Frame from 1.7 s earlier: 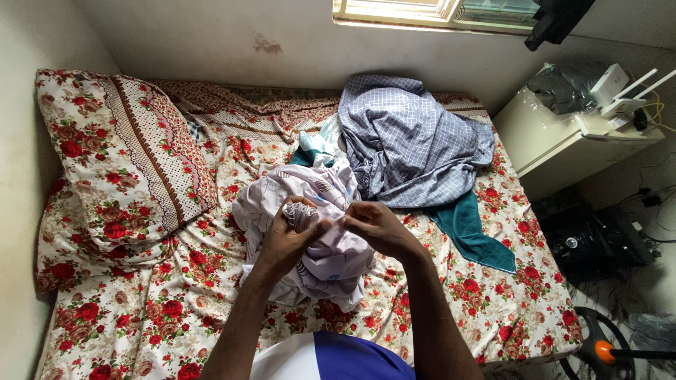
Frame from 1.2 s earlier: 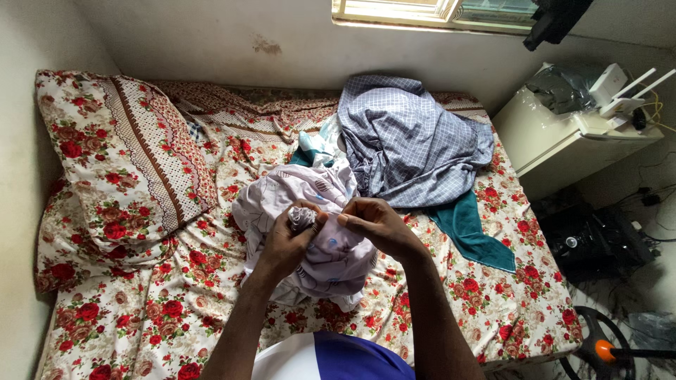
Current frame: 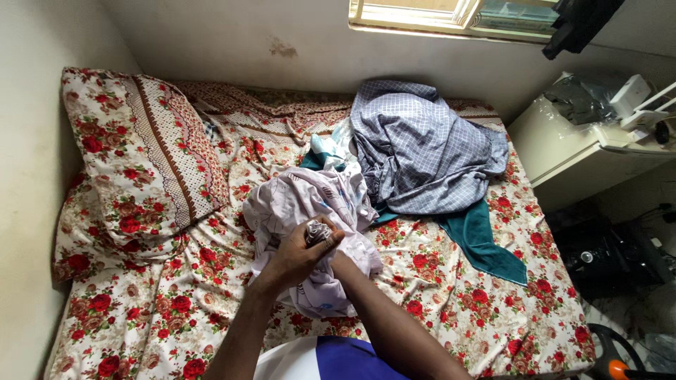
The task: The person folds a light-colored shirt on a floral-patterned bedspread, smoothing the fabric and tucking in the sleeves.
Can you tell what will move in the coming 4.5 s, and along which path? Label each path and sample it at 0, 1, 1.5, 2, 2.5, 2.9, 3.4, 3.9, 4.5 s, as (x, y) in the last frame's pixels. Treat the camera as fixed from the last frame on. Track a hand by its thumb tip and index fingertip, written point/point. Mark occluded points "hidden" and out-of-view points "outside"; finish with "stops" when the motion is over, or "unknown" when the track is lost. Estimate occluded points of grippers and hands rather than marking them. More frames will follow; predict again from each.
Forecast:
light lilac patterned cloth: (313, 227) (336, 227) (318, 226) (320, 225) (484, 146) (397, 228) (399, 238) (389, 243) (393, 245)
left hand: (339, 237)/(334, 239) (330, 243)/(333, 224) (328, 272)/(331, 261) (298, 236)/(300, 225) (403, 138)/(405, 129) (337, 176)/(340, 168) (325, 200)/(321, 196) (328, 212)/(316, 202) (311, 199)/(308, 204)
right hand: (310, 227)/(303, 227) (407, 210)/(405, 211) (336, 222)/(354, 214) (354, 177)/(349, 181) outside (439, 179)/(437, 174) (353, 215)/(351, 216) (386, 191)/(383, 189) (383, 197)/(379, 204)

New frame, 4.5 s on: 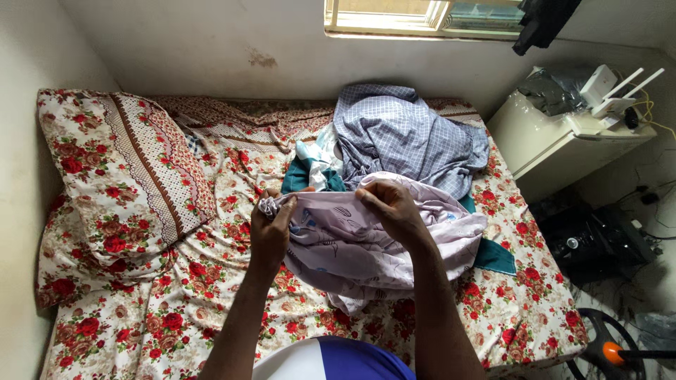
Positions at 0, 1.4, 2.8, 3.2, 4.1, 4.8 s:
left hand: (291, 201)/(289, 207) (315, 208)/(323, 208) (323, 213)/(320, 215) (322, 214)/(321, 215) (309, 208)/(310, 213) (333, 229)/(329, 219)
right hand: (362, 194)/(359, 202) (344, 219)/(343, 219) (343, 217)/(343, 219) (331, 232)/(336, 227) (339, 223)/(340, 225) (337, 214)/(333, 214)

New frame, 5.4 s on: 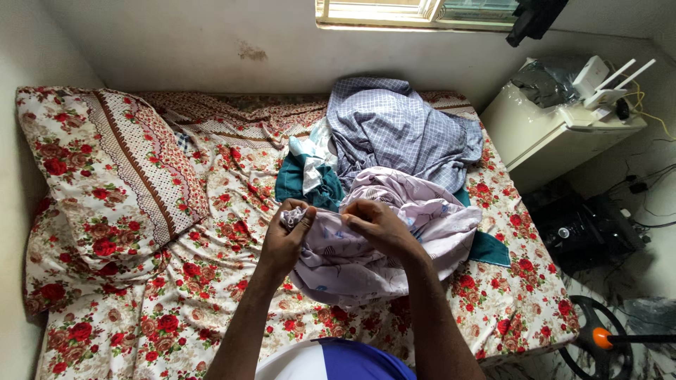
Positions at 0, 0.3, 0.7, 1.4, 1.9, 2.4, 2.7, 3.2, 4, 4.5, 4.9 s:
left hand: (312, 212)/(312, 215) (316, 213)/(317, 215) (339, 238)/(328, 221) (318, 213)/(318, 218) (336, 236)/(328, 221) (319, 216)/(319, 221) (318, 212)/(317, 220) (341, 236)/(335, 232) (327, 220)/(326, 221) (333, 225)/(331, 228) (320, 216)/(320, 223)

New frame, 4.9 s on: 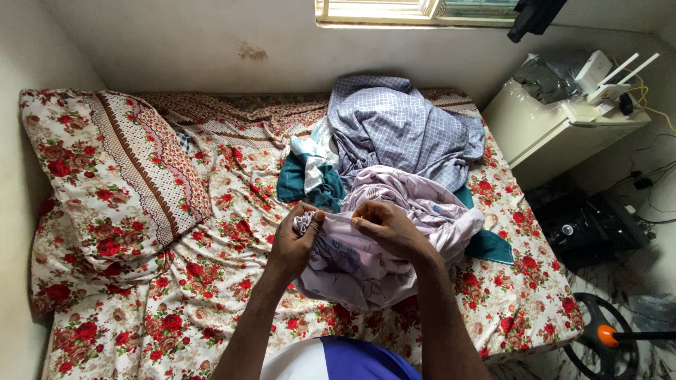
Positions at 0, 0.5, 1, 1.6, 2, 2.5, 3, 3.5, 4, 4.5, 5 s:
left hand: (321, 215)/(320, 222) (344, 237)/(337, 229) (331, 222)/(326, 225) (325, 216)/(321, 222) (312, 209)/(314, 218) (301, 207)/(302, 216) (312, 217)/(311, 217) (335, 229)/(323, 209) (316, 227)/(320, 213) (326, 221)/(326, 216) (330, 222)/(323, 219)
right hand: (352, 223)/(356, 225) (348, 223)/(348, 225) (356, 231)/(358, 230) (351, 228)/(360, 229) (351, 235)/(360, 235) (372, 216)/(376, 216) (360, 213)/(361, 216) (351, 217)/(353, 220) (350, 228)/(355, 229) (353, 217)/(355, 220) (348, 229)/(354, 231)

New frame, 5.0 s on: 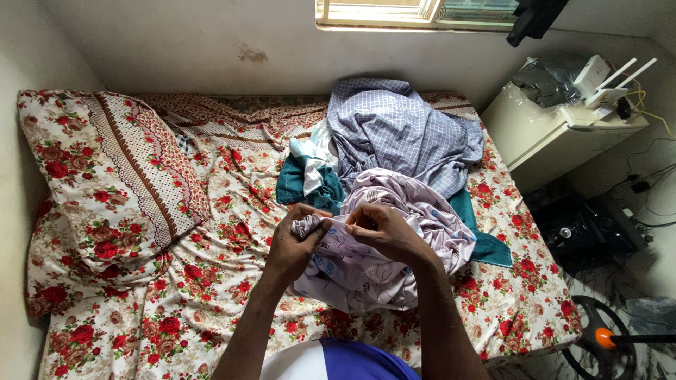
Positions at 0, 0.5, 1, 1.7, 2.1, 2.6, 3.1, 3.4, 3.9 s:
left hand: (330, 224)/(323, 221) (326, 220)/(321, 218) (328, 225)/(324, 224) (342, 240)/(335, 225) (322, 224)/(319, 220) (334, 229)/(330, 221) (331, 226)/(329, 229) (326, 222)/(325, 227) (346, 240)/(342, 239)

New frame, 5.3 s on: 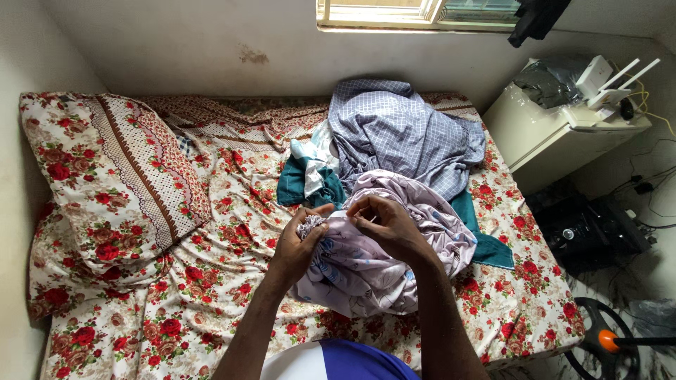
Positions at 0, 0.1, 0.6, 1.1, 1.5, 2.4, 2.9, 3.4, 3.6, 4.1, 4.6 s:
light lilac patterned cloth: (378, 244) (379, 244) (383, 247) (382, 244) (380, 240) (378, 236) (338, 226) (338, 217) (343, 211) (342, 213) (485, 156)
left hand: (324, 226)/(327, 218) (325, 226)/(325, 223) (346, 240)/(338, 231) (327, 223)/(324, 226) (311, 209)/(312, 203) (323, 224)/(328, 215) (234, 168)/(241, 159) (228, 157)/(241, 144) (194, 167)/(213, 157) (175, 186)/(199, 179) (356, 156)/(381, 169)
right hand: (352, 221)/(350, 218) (353, 221)/(349, 217) (339, 228)/(337, 222) (342, 233)/(339, 220) (311, 273)/(309, 230) (323, 253)/(321, 226) (348, 228)/(350, 233) (366, 210)/(329, 219) (406, 206)/(376, 203) (472, 182)/(449, 180) (644, 104)/(618, 109)

